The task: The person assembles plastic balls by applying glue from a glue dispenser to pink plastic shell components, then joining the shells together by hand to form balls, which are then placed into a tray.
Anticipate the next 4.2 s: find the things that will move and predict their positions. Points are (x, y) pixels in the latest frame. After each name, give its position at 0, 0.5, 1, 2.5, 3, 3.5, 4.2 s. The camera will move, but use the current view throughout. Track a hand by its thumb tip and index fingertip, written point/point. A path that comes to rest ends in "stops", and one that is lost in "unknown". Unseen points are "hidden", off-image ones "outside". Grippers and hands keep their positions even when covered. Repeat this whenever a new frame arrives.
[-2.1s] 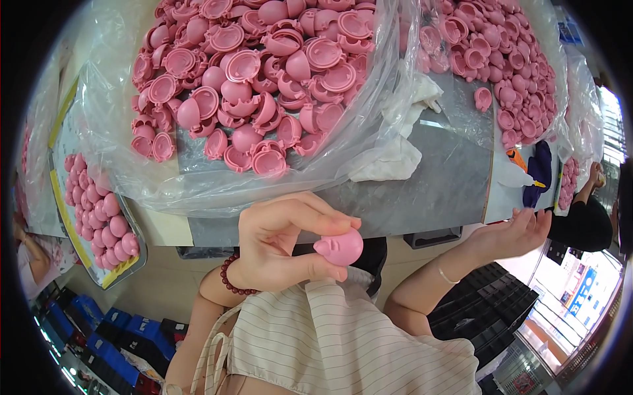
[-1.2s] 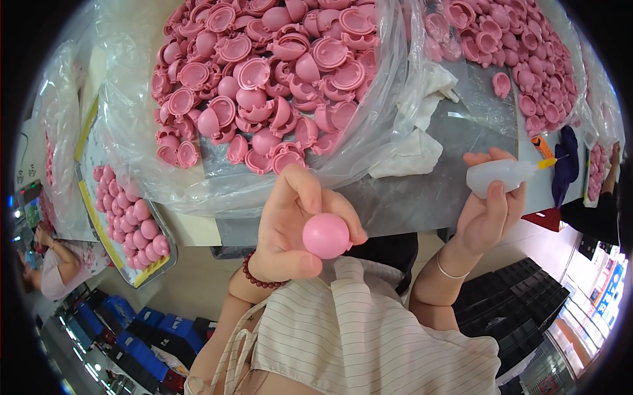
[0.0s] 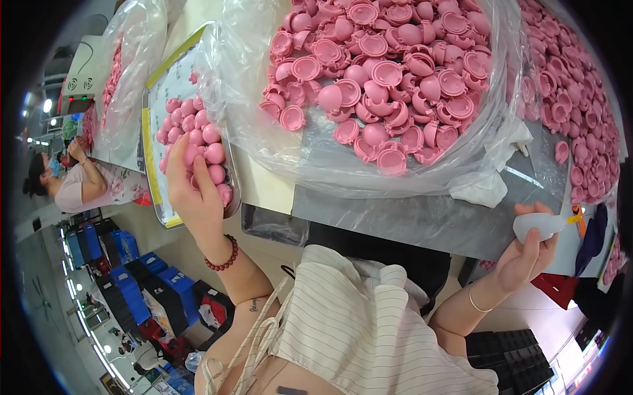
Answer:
glue bottle with yellow nozzle: (539, 226) (537, 226) (543, 232) (507, 281) (513, 272) (519, 266) (539, 272)
pink plastic half shell: (292, 118) (292, 118) (320, 142) (437, 227) stops
left hand: (199, 155)/(187, 134) (224, 127)/(201, 100) (337, 144)/(325, 134) (424, 248)/(443, 195) (423, 251)/(442, 203) (430, 262)/(441, 204) (426, 243)/(448, 204)
right hand: (536, 232)/(540, 205) (534, 230)/(539, 204) (540, 242)/(544, 211) (473, 349)/(487, 262) (486, 346)/(492, 256) (494, 346)/(502, 254) (530, 334)/(558, 267)

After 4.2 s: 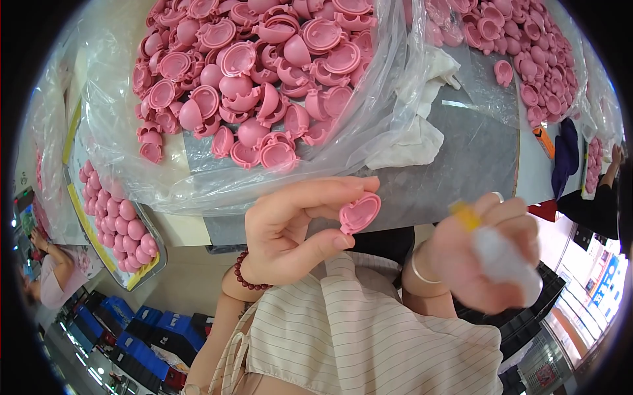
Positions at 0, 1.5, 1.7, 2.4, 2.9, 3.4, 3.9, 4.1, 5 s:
glue bottle with yellow nozzle: (502, 262) (547, 165) (547, 165) (547, 165) (547, 165) (547, 165) (547, 165) (547, 165) (550, 171)
pink plastic half shell: (360, 213) (324, 248) (327, 244) (336, 241) (341, 237) (356, 232) (366, 231) (359, 223) (333, 237)
pink plastic half shell: (503, 72) hidden hidden (494, 86) (441, 172) (444, 191) (369, 237) (352, 238) (324, 252)
left hand: (347, 238)/(355, 187) (296, 286)/(304, 210) (306, 294)/(317, 212) (303, 259)/(335, 201) (314, 270)/(335, 206) (342, 264)/(342, 197) (364, 268)/(361, 213) (360, 282)/(360, 203) (322, 297)/(343, 218)
right hand: (513, 310)/(534, 225) (500, 106)/(503, 80) (500, 101)/(502, 74) (497, 107)/(498, 94) (460, 157)/(452, 156) (441, 200)/(459, 172) (373, 241)/(383, 221) (366, 251)/(372, 252) (543, 157)/(546, 149)

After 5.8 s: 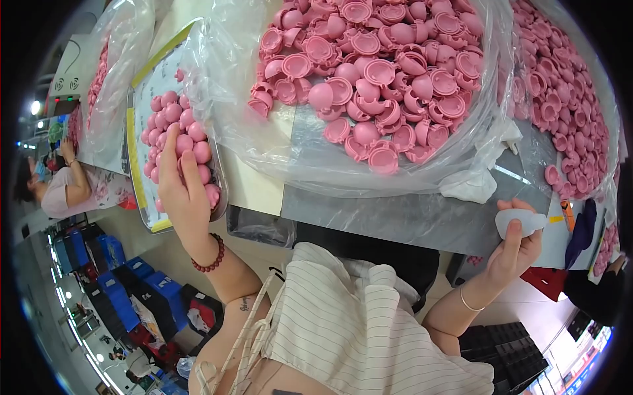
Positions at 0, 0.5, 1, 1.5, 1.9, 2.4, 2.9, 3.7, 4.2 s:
glue bottle with yellow nozzle: (519, 222) (521, 226) (514, 269) (511, 252) (513, 287) (512, 287) (513, 290) (529, 295) (567, 235)
pink plastic half shell: (336, 130) (343, 128) (417, 237) (430, 244) (426, 238) (428, 241) (427, 243) (426, 238) (410, 244)
left hand: (193, 149)/(177, 129) (336, 146)/(336, 127) (404, 239)/(407, 238) (424, 268)/(437, 219) (421, 267)/(428, 211) (422, 267)/(430, 214) (419, 272)/(429, 219) (424, 254)/(437, 223) (384, 251)/(418, 206)
right hand: (517, 218)/(520, 201) (515, 223)/(519, 204) (510, 299)/(487, 252) (482, 275)/(510, 237) (455, 350)/(488, 277) (453, 344)/(484, 275) (485, 354)/(495, 273) (499, 348)/(531, 285) (569, 234)/(584, 243)

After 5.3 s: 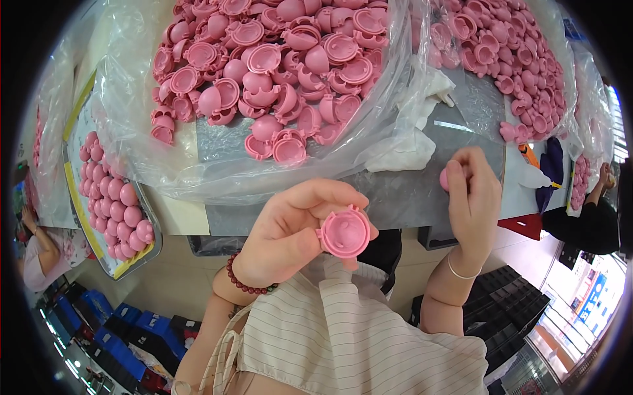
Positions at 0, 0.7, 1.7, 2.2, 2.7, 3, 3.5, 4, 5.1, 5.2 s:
glue bottle with yellow nozzle: (534, 177) (534, 177) (534, 177) (534, 177) (535, 178) (532, 187) (490, 210) (506, 215) (439, 256) (439, 253)
pink plastic half shell: (345, 233) (366, 230) (371, 238) (359, 217) (342, 234) (329, 240) (295, 250) (96, 190) hidden hidden
pink plastic half shell: (447, 179) (434, 214) (381, 238) (359, 232) (343, 244) (330, 248) (297, 257) (99, 192) hidden hidden
pink plastic half shell: (265, 127) (265, 127) (265, 127) (265, 127) (265, 127) (265, 127) (265, 127) (265, 127) (362, 249) (364, 251)
left hand: (315, 241)/(353, 195) (359, 267)/(355, 204) (363, 263)/(366, 222) (370, 264)/(358, 192) (343, 277)/(349, 215) (293, 281)/(335, 217) (290, 295)/(305, 231) (103, 192)/(88, 175) (357, 267)/(351, 229) (366, 278)/(364, 228)
right hand: (453, 164)/(458, 167) (419, 223)/(440, 193) (377, 250)/(393, 225) (409, 242)/(425, 243) (543, 185)/(550, 187) (532, 178)/(533, 167) (490, 219)/(492, 176) (507, 221)/(510, 186) (435, 277)/(412, 236) (428, 280)/(411, 232)

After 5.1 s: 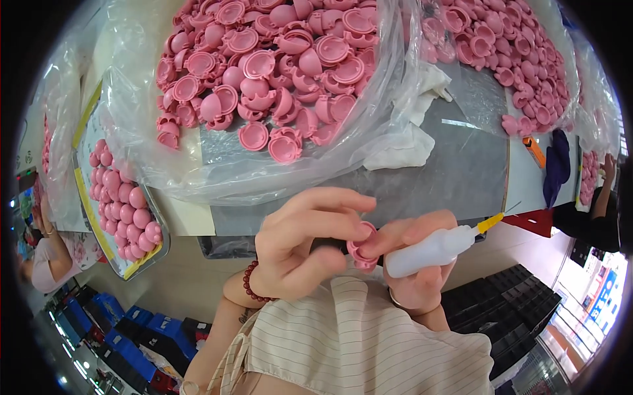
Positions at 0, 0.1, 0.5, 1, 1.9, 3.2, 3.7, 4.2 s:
glue bottle with yellow nozzle: (432, 251) (431, 247) (491, 270) (444, 312) (455, 303) (540, 179) (545, 182) (545, 182)
pink plastic half shell: (363, 247) (365, 249) (370, 240) (370, 242) (370, 246) (341, 246) (339, 242) (361, 234)
pink plastic half shell: (509, 123) (509, 123) (509, 123) (509, 123) (509, 123) (509, 123) (509, 123) (446, 215)
left hand: (353, 264)/(348, 226) (365, 275)/(362, 225) (357, 274)/(361, 209) unknown
right hand: (433, 274)/(409, 233) (427, 277)/(409, 228) (492, 317)/(511, 238) (418, 361)/(428, 279) (427, 356)/(450, 274) (535, 179)/(554, 179) (514, 125)/(522, 108) (433, 234)/(467, 194)

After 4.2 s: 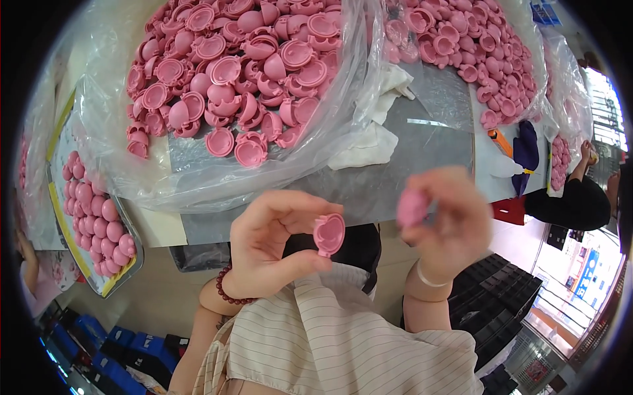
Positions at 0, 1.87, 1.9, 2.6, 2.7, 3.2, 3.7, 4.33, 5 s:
glue bottle with yellow nozzle: (504, 167) (479, 193) (471, 195) (459, 207) (459, 209) (455, 209) (470, 210) (463, 221) (427, 231)
pink plastic half shell: (329, 234) (313, 248) (316, 251) (301, 233) (306, 237) (313, 257) (97, 222) hidden hidden
pink plastic half shell: (412, 207) (316, 255) (318, 259) (301, 239) (307, 243) (313, 264) (100, 224) hidden hidden
pink plastic half shell: (220, 142) (220, 142) (220, 142) (220, 142) (220, 142) (220, 142) (220, 142) (220, 142) (312, 248)
left hand: (328, 264)/(318, 205) (309, 291)/(320, 227) (312, 296)/(324, 231) (296, 269)/(307, 215) (309, 277)/(318, 223) (328, 291)/(322, 248) (106, 223)/(95, 207) (126, 193)/(102, 172) (289, 249)/(293, 228)
right hand: (401, 227)/(432, 185) (489, 194)/(488, 167) (480, 202)/(479, 170) (469, 219)/(456, 175) (469, 219)/(456, 175) (468, 220)/(453, 175) (478, 220)/(467, 177) (471, 227)/(464, 184) (427, 257)/(406, 211)

